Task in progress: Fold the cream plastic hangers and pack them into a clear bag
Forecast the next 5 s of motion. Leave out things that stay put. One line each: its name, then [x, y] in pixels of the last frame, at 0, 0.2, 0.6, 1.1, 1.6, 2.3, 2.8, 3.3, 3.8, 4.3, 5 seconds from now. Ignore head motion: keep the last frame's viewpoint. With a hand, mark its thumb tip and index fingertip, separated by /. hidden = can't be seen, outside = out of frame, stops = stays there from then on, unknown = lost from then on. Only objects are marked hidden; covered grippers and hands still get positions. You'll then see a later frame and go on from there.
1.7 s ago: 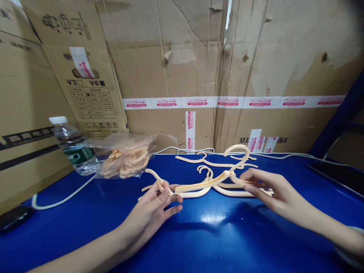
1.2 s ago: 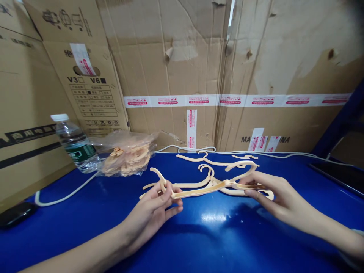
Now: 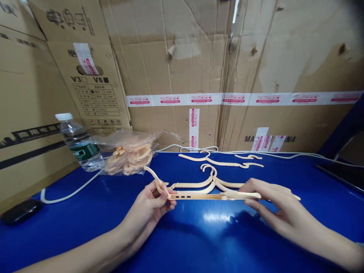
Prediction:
cream plastic folding hanger: [224, 196] [222, 190] [227, 162] [215, 191] [215, 190] [216, 184] stops
left hand: [178, 191]/[166, 192] [177, 192]/[164, 193] [186, 203]/[184, 203] [203, 263]/[214, 242] [200, 259]/[211, 230] [193, 254]/[203, 229] [192, 249]/[202, 216] [191, 246]/[201, 220] [197, 250]/[200, 221] [197, 250]/[199, 220] [190, 240]/[199, 219]
right hand: [246, 198]/[241, 201] [247, 199]/[238, 197] [250, 186]/[246, 184] [242, 200]/[243, 208] [241, 202]/[244, 206] [243, 188]/[246, 192] [246, 187]/[241, 190] [260, 196]/[252, 207] [245, 213]/[238, 219] [243, 217]/[231, 219] [258, 159]/[254, 159]

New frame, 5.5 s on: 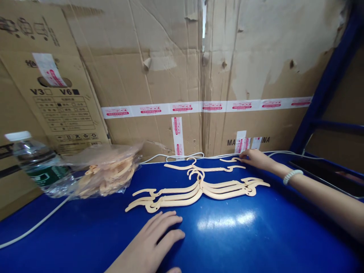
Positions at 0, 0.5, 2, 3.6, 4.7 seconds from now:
cream plastic folding hanger: [193, 165] [193, 165] [204, 159] [210, 207] [201, 198]
small cream hanger end piece: [233, 160] [222, 153] [135, 216] [136, 211] [138, 232]
left hand: [177, 265]/[184, 238] [172, 261]/[186, 240] [163, 217]/[158, 217] [159, 216]/[151, 219] outside/[196, 258]
right hand: [240, 159]/[240, 161] [229, 151]/[230, 154] [227, 169]/[231, 170] [244, 205]/[232, 203] [233, 206]/[233, 213]

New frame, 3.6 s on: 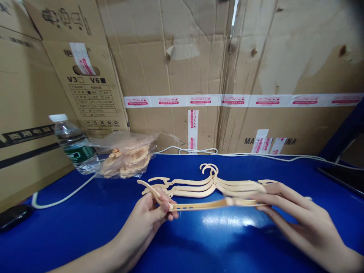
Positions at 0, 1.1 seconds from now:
cream plastic folding hanger: [227, 202] [216, 192]
small cream hanger end piece: [156, 193] [155, 213]
left hand: [177, 201]/[167, 204] [200, 264]/[210, 247]
right hand: [265, 205]/[252, 201] [250, 204]/[249, 212]

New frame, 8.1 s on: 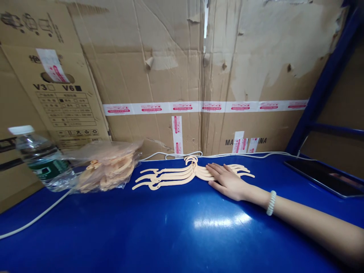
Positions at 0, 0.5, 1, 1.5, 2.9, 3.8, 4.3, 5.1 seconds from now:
cream plastic folding hanger: [195, 174] [195, 174] [195, 174] [196, 168] [189, 177] [191, 226] [192, 223] [195, 222]
small cream hanger end piece: [150, 185] [150, 185] [150, 185] [149, 186] [157, 196] [176, 201] [186, 198] [194, 197]
right hand: [209, 182]/[205, 167] [213, 176]/[207, 166] [225, 178]/[223, 180] [228, 178]/[229, 180] [235, 185]/[220, 177] [215, 219]/[216, 217] [221, 242]/[202, 215] [221, 252]/[199, 216]

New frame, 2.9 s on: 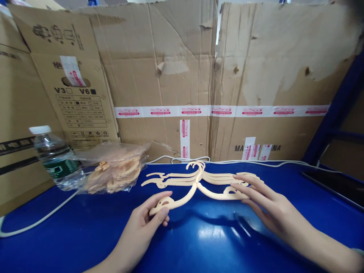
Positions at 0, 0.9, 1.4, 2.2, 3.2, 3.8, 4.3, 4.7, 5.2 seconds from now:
cream plastic folding hanger: [197, 184] [200, 241] [202, 238] [205, 237] [200, 235] [197, 226] stops
small cream hanger end piece: [164, 202] [184, 211] [196, 208] [204, 208] [198, 211] [193, 206] stops
left hand: [171, 204]/[172, 194] [182, 215]/[172, 188] [190, 239]/[193, 229] outside/[202, 219] [192, 268]/[195, 235] [184, 252]/[194, 221] [174, 221]/[180, 221] [173, 224]/[180, 227] [172, 221]/[179, 218]
right hand: [249, 197]/[232, 186] [229, 237]/[229, 233] [237, 265]/[213, 230] outside/[209, 230] [224, 268]/[202, 232] outside/[205, 222] [242, 195]/[230, 190] [241, 194]/[231, 179] [240, 194]/[229, 182]

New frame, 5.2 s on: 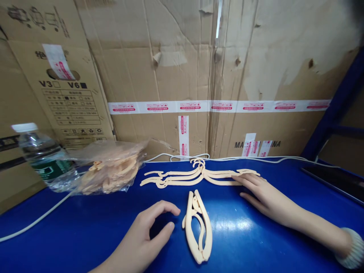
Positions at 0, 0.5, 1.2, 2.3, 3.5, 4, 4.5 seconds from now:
cream plastic folding hanger: [203, 177] [206, 178] [211, 170] [199, 182] [212, 223] [209, 251] [211, 231]
left hand: [172, 221]/[179, 218] [167, 215]/[172, 205] [164, 201]/[152, 179] [170, 206]/[173, 193] [174, 203]/[171, 187] [189, 224]/[180, 209] [199, 249]/[200, 215]
right hand: [241, 191]/[230, 180] [241, 189]/[240, 193] [247, 186]/[240, 178] [258, 194]/[239, 187] [244, 183]/[244, 184] outside/[216, 241] [249, 264]/[221, 223]

